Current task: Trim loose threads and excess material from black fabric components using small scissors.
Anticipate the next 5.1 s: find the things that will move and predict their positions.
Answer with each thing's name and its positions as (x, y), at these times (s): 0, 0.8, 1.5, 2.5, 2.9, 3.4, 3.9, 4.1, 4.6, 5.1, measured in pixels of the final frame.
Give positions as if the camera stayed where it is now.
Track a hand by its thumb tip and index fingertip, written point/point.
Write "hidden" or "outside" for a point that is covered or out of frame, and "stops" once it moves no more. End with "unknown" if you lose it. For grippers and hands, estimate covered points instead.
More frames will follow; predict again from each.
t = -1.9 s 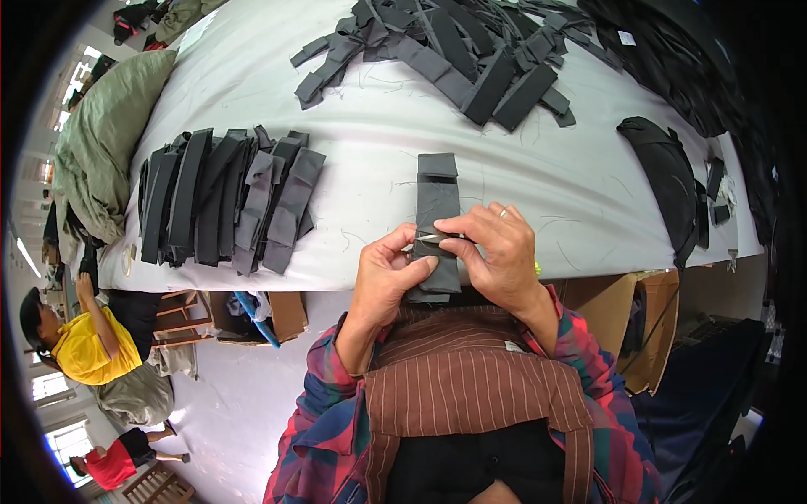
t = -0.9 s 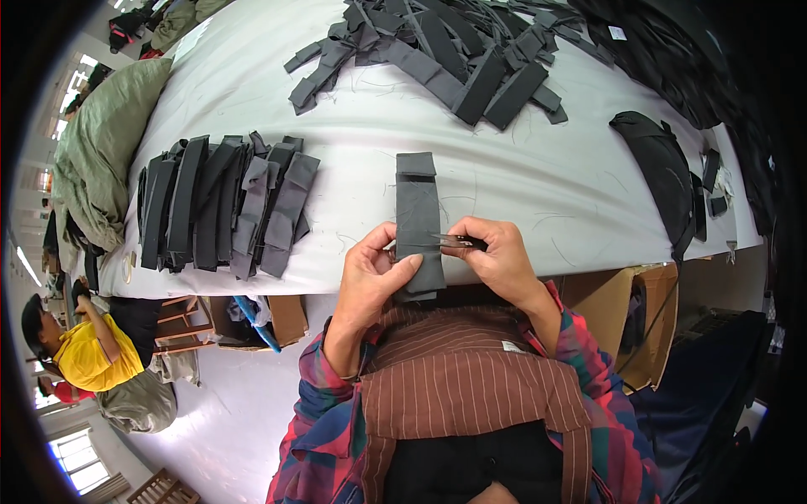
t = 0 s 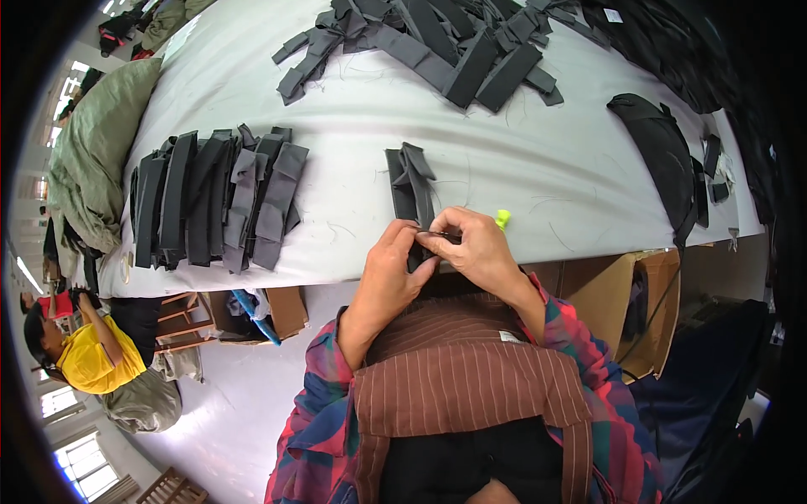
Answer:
small thread snips with neon yellow cord: (444, 236) (447, 228) (450, 236) (453, 226) (452, 225) (456, 223) (455, 223) (465, 219) (453, 222) hidden
black and gray fabric strap: (414, 208) (406, 204) (391, 203) (409, 215) stops
left hand: (431, 260)/(424, 236) (412, 217)/(368, 173) (400, 197)/(370, 174) (419, 225)/(405, 189) (421, 225)/(407, 189) (423, 226)/(408, 190) (420, 229)/(407, 189) (419, 228)/(406, 189) (416, 229)/(405, 190) (412, 230)/(405, 185)
right hand: (428, 236)/(441, 233) (437, 227)/(440, 215) (432, 235)/(434, 232) (454, 231)/(456, 222) (457, 232)/(463, 223) (462, 226)/(468, 220) (459, 227)/(464, 223) (466, 222)/(468, 217) (454, 227)/(456, 221) (439, 231)/(444, 225)

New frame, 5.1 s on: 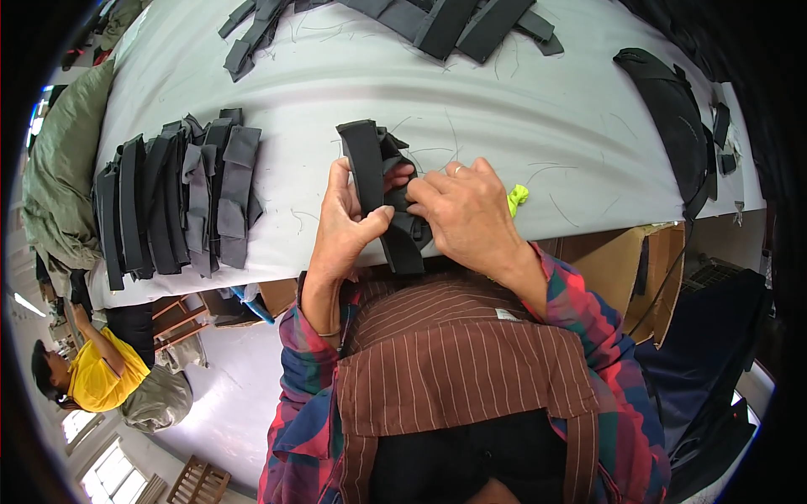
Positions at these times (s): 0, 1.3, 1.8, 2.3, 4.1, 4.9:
small thread snips with neon yellow cord: hidden (437, 224) (415, 271) (402, 204) (376, 273) (307, 206)
black and gray fabric strap: (381, 195) (330, 215) (332, 238) (367, 240) (247, 264) (255, 263)
left hand: (387, 210)/(376, 156) (365, 198)/(313, 164) (320, 202)/(339, 179) (334, 192)/(370, 176) (265, 211)/(239, 187) (304, 237)/(257, 208)
right hand: (420, 206)/(425, 200) (417, 253)/(418, 262) (391, 300)/(389, 294) (402, 203)/(388, 173) (362, 288)/(373, 295) (326, 208)/(312, 195)

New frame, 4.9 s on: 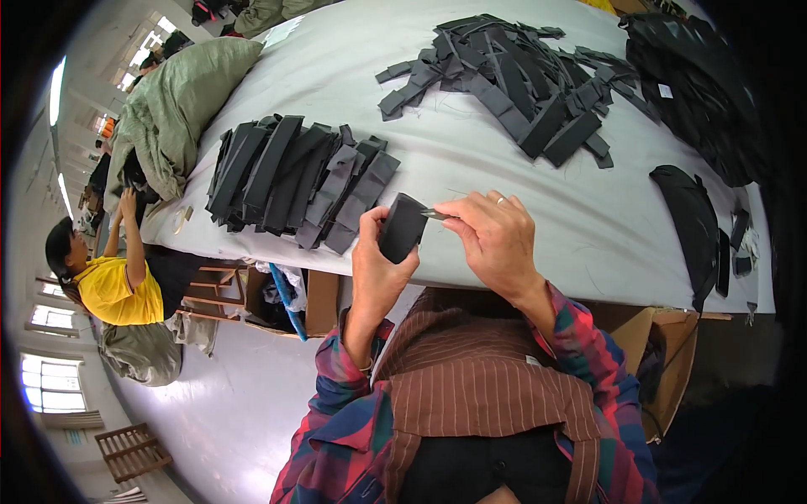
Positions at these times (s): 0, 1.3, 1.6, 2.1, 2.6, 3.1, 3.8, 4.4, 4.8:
small thread snips with neon yellow cord: (440, 215) (517, 224) (517, 223) (571, 151) (581, 148) (611, 169) (545, 205) (534, 222) (543, 223)
black and gray fabric strap: (401, 229) (337, 190) stops
black and gray fabric strap: (571, 139) (571, 139) (571, 139) (570, 135) (571, 141) (588, 164) (523, 199) stops
left hand: (413, 247)/(390, 211) (158, 427)/(399, 280) outside (349, 444)/(470, 392) (376, 200)/(384, 169) (364, 191)/(367, 161) (413, 236)/(417, 209) (457, 292)/(457, 259) (195, 448)/(233, 443)
right hand: (451, 222)/(447, 209) (513, 229)/(514, 216) (513, 227)/(515, 213) (550, 149)/(569, 141) (562, 147)/(574, 135) (595, 179)/(595, 162) (531, 219)/(528, 206) (521, 224)/(517, 217) (531, 227)/(525, 221)

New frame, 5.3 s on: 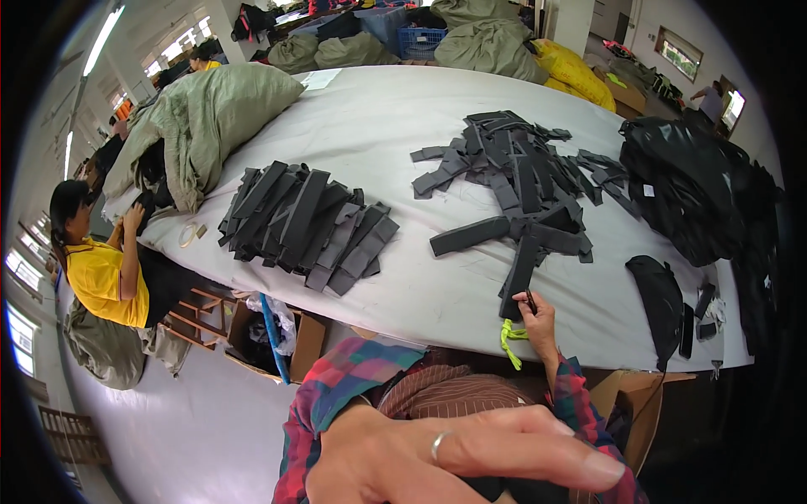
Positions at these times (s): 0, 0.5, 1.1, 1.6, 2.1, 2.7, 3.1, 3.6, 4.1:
small thread snips with neon yellow cord: (531, 302) (528, 311) (519, 319) (520, 316) (508, 334) (539, 274) (535, 273) (529, 273) (518, 276)
black and gray fabric strap: (518, 278) (521, 278) (528, 268) (536, 262) (539, 276) (501, 272) (497, 272) (500, 283) (506, 291)
right hand: (521, 303)/(516, 300) (520, 310)/(516, 308) (515, 318)/(513, 308) (514, 314)/(511, 304) (506, 334)/(504, 324) (535, 279)/(538, 266) (506, 266)/(507, 260) (520, 273)/(523, 261) (518, 280)/(519, 267)

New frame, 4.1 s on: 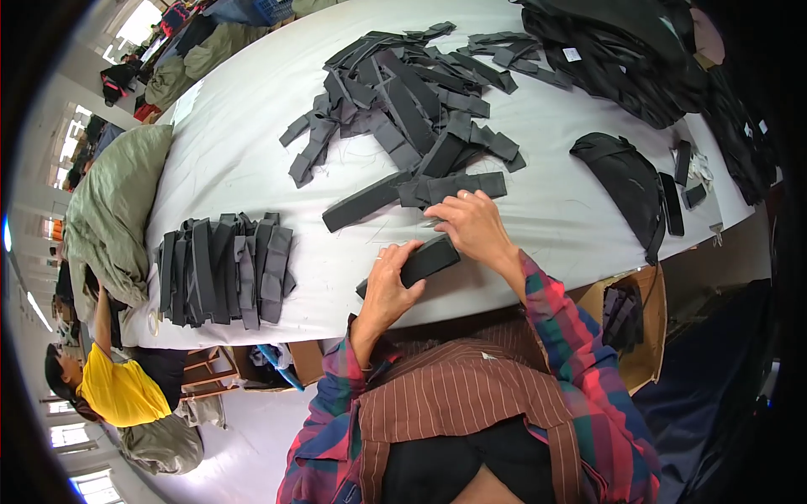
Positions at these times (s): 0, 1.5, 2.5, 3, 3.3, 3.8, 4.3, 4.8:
small thread snips with neon yellow cord: (438, 222) (464, 236) (466, 222) (471, 248) (448, 271) (476, 241) (512, 207) (468, 243)
black and gray fabric strap: (411, 267) (415, 292) (433, 288) (397, 256) (395, 252) (416, 261) (424, 205) (380, 230)
left hand: (421, 282)/(419, 244) (407, 288)/(397, 248) (418, 292)/(417, 249) (393, 268)/(386, 251) (394, 265)/(380, 254) (405, 271)/(400, 251) (370, 252)/(380, 236) (380, 259)/(393, 221)
right hand: (440, 225)/(434, 213) (451, 238)/(449, 223) (441, 235)/(444, 233) (460, 249)/(458, 230) (447, 276)/(444, 262) (457, 248)/(460, 231) (481, 207)/(481, 210) (433, 255)/(434, 254)

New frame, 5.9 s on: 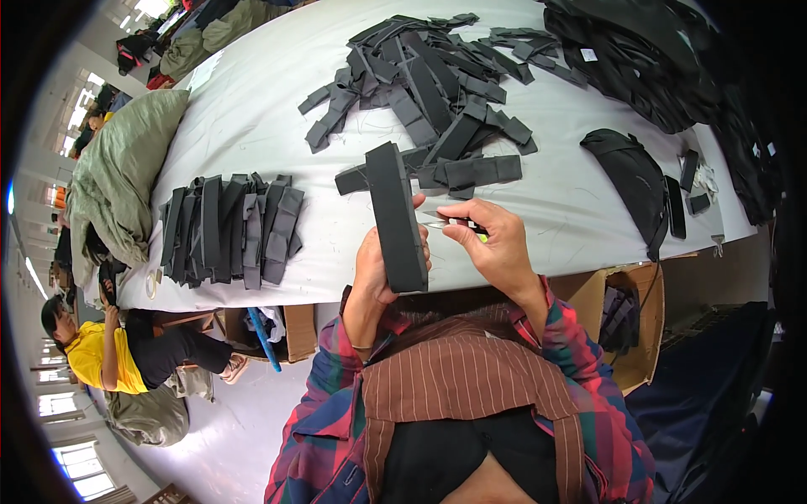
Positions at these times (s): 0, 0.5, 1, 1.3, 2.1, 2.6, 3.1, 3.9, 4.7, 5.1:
small thread snips with neon yellow cord: (456, 223) (453, 206) (459, 197) (453, 243) (447, 248) (443, 255) (463, 221) (478, 196) (479, 186) (478, 234)
black and gray fabric strap: (396, 217) (409, 227) (412, 229) (398, 221) (403, 222) (403, 218) (407, 228) (433, 239) (439, 240) (419, 240)
left hand: (402, 217)/(415, 197) (412, 226)/(431, 209) (416, 231)/(438, 214) (393, 217)/(419, 201) (404, 219)/(424, 203) (397, 215)/(423, 204) (423, 254)/(435, 234) (421, 266)/(429, 254) (416, 267)/(427, 253) (407, 264)/(418, 241)
right hand: (445, 229)/(446, 212) (448, 208)/(449, 195) (460, 204)/(464, 195) (449, 253)/(447, 238) (446, 255)/(443, 242) (436, 270)/(423, 236) (446, 226)/(448, 230) (459, 201)/(463, 215) (459, 193)/(466, 206) (460, 243)/(454, 223)

